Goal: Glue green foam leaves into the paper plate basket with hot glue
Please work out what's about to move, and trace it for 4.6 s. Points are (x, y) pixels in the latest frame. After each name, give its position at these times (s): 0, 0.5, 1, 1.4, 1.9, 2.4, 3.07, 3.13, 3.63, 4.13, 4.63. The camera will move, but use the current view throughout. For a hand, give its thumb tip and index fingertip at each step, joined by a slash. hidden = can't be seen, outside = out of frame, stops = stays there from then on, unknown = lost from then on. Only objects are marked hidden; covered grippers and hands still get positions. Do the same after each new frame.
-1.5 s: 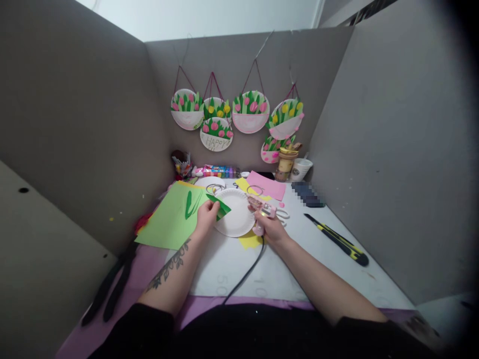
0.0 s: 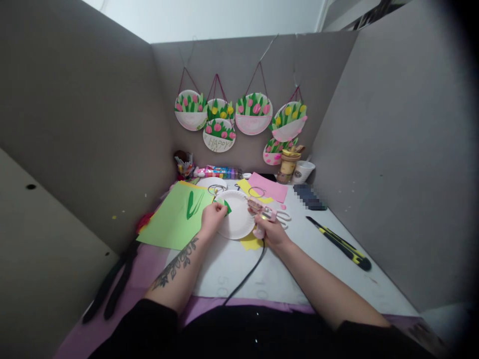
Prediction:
pink hot glue gun: (263, 213) (266, 212) (270, 211) (265, 215) (273, 208) (275, 208) (279, 209) (281, 209) (280, 209) (278, 208) (274, 207)
white paper plate basket: (236, 214) (238, 211) (237, 199) (233, 199) (242, 194) (243, 195) (238, 192) (237, 198) (240, 204) (240, 203) (242, 199)
dark green foam leaf: (221, 203) (222, 200) (227, 188) (223, 186) (234, 182) (235, 183) (225, 190) (224, 197) (228, 193) (231, 189) (235, 186)
left hand: (226, 209)/(224, 213) (226, 208)/(222, 206) (237, 209)/(232, 197) (233, 207)/(223, 197) (224, 201)/(224, 201) (226, 205)/(226, 209) (215, 201)/(217, 200) (213, 201)/(215, 200) (217, 203)/(218, 200) (217, 204)/(219, 204) (224, 206)/(223, 208)
right hand: (254, 215)/(252, 207) (258, 211)/(256, 205) (260, 213)/(260, 202) (256, 218)/(254, 201) (267, 210)/(268, 198) (271, 206)/(268, 201) (274, 214)/(272, 202) (276, 216)/(272, 202) (276, 215)/(272, 198) (274, 212)/(271, 200) (273, 203)/(267, 202)

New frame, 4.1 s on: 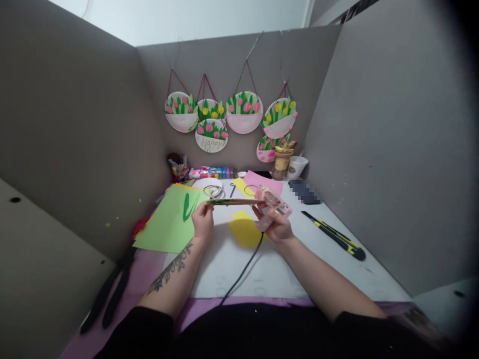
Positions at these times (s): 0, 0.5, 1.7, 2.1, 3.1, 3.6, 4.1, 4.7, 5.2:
pink hot glue gun: (272, 205) (269, 204) (265, 212) stops
white paper plate basket: (235, 202) (237, 198) (236, 223) stops
dark green foam leaf: (226, 190) (229, 186) (224, 214) stops
dark green foam leaf: (186, 203) (186, 203) (181, 199) (177, 197) (166, 201) (176, 200) (185, 207) (187, 203) (187, 203)
left hand: (213, 205)/(214, 205) (219, 207)/(219, 209) (181, 204)/(180, 207) (179, 201)/(177, 200) (165, 202)/(167, 199) (174, 203)/(172, 201) (179, 211)/(175, 207) (173, 202)/(170, 201) (190, 202)/(187, 203)
right hand: (268, 210)/(265, 197) (267, 200)/(262, 199) (254, 211)/(255, 205) stops

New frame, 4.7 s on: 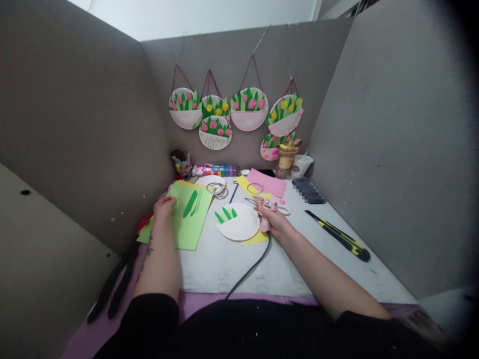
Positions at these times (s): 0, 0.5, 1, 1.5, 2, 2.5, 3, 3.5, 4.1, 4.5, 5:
pink hot glue gun: (266, 210) (266, 211) (266, 211) (266, 210) (266, 210) (267, 208) (266, 209) (264, 210) (261, 208) (260, 211) (255, 217)
light green foam leaf: hidden hidden hidden hidden (196, 198) (191, 188) (210, 196) (216, 192) (224, 202) (231, 206) (225, 206)
left hand: (176, 198)/(173, 198) (193, 198)/(190, 200) (198, 203)/(196, 204) (192, 199)/(192, 201) (192, 201)/(192, 203) (193, 191)/(198, 191) (208, 194)/(210, 198) (222, 203)/(214, 194) (235, 208)/(233, 207) (239, 208)/(236, 207) (229, 203)/(226, 199)
right hand: (256, 207)/(258, 208) (256, 207)/(257, 207) (256, 207)/(257, 207) (256, 208)/(257, 207) (256, 207)/(257, 207) (257, 206)/(258, 205) (257, 206)/(258, 205) (254, 209)/(254, 208) (247, 215)/(250, 210) (245, 216)/(249, 208) (247, 223)/(242, 212)

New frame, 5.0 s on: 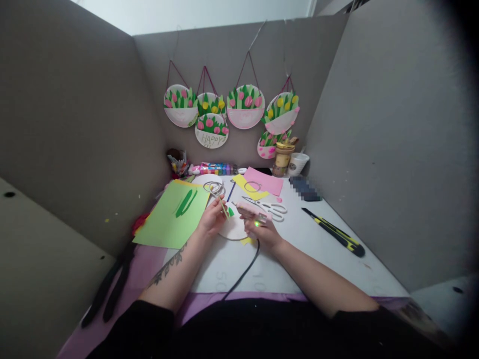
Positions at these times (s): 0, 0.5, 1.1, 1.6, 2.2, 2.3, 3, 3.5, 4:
pink hot glue gun: (252, 215) (248, 218) (245, 222) (244, 223) (244, 224) (244, 224) (243, 227) stops
light green foam leaf: (222, 205) (221, 209) (218, 209) (219, 210) (218, 209) (217, 209) (215, 210) stops
left hand: (226, 202)/(223, 198) (225, 203)/(222, 204) (224, 203)/(220, 204) (223, 203)/(219, 204) (223, 203)/(219, 204) (222, 202)/(218, 204) (218, 201)/(215, 202) (216, 200)/(211, 201) (214, 199)/(210, 200)
right hand: (244, 222)/(239, 210) (240, 227)/(235, 212) (237, 232)/(243, 232) (237, 232)/(244, 233) (236, 233)/(243, 234) (236, 234)/(244, 234) (236, 236)/(242, 237) stops

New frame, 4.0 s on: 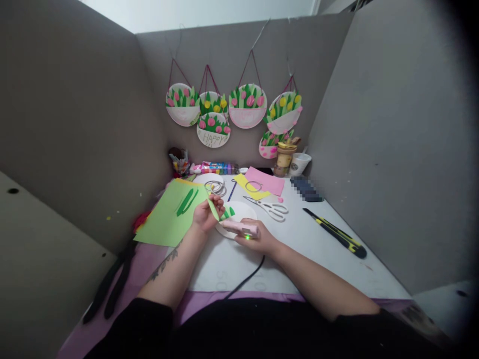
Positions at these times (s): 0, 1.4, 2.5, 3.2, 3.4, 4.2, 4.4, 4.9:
pink hot glue gun: (242, 229) hidden (265, 207) (264, 212) stops
white paper plate basket: (236, 219) hidden (231, 204) (228, 209) (229, 211) (228, 212) (227, 210) (225, 209)
dark green foam leaf: (226, 212) hidden (216, 197) (217, 208) hidden hidden hidden hidden
light green foam leaf: (213, 209) (215, 210) (203, 194) (203, 220) (210, 226) (214, 219) (215, 215) (216, 211)
left hand: (215, 199)/(211, 199) (215, 202)/(212, 203) (203, 191)/(196, 192) (211, 216)/(209, 213) (213, 219)/(214, 219) (220, 217)/(219, 214) (219, 214)/(220, 212) (221, 212)/(222, 214)

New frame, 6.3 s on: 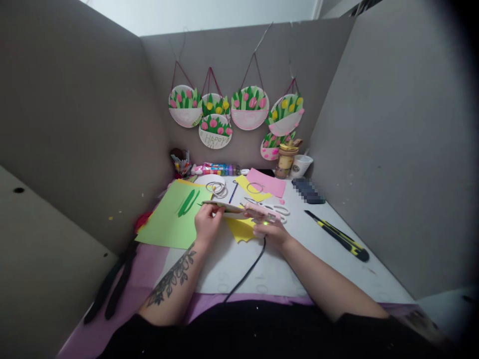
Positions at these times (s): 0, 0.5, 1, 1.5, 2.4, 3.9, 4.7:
pink hot glue gun: (262, 214) (263, 213) (266, 210) (268, 206) stops
white paper plate basket: (228, 209) (228, 209) (230, 212) (231, 199) (237, 199) (233, 198) (236, 206)
dark green foam leaf: hidden hidden (219, 200) (223, 186) (228, 186) (224, 190) (228, 194)
light green foam leaf: (221, 209) (222, 205) (232, 199) (238, 186) (243, 186) (239, 190) (241, 193)
left hand: (221, 207)/(220, 213) (220, 206)/(216, 210) (215, 203)/(204, 196) (230, 211)/(225, 201) (219, 204)/(218, 206) (215, 209)/(217, 204) (210, 208)/(213, 206)
right hand: (254, 228)/(247, 207) (254, 226)/(249, 206) (260, 213)/(255, 205) (262, 211)/(257, 199) (266, 208)/(261, 196) (265, 207)/(263, 198) (260, 204)/(259, 201)

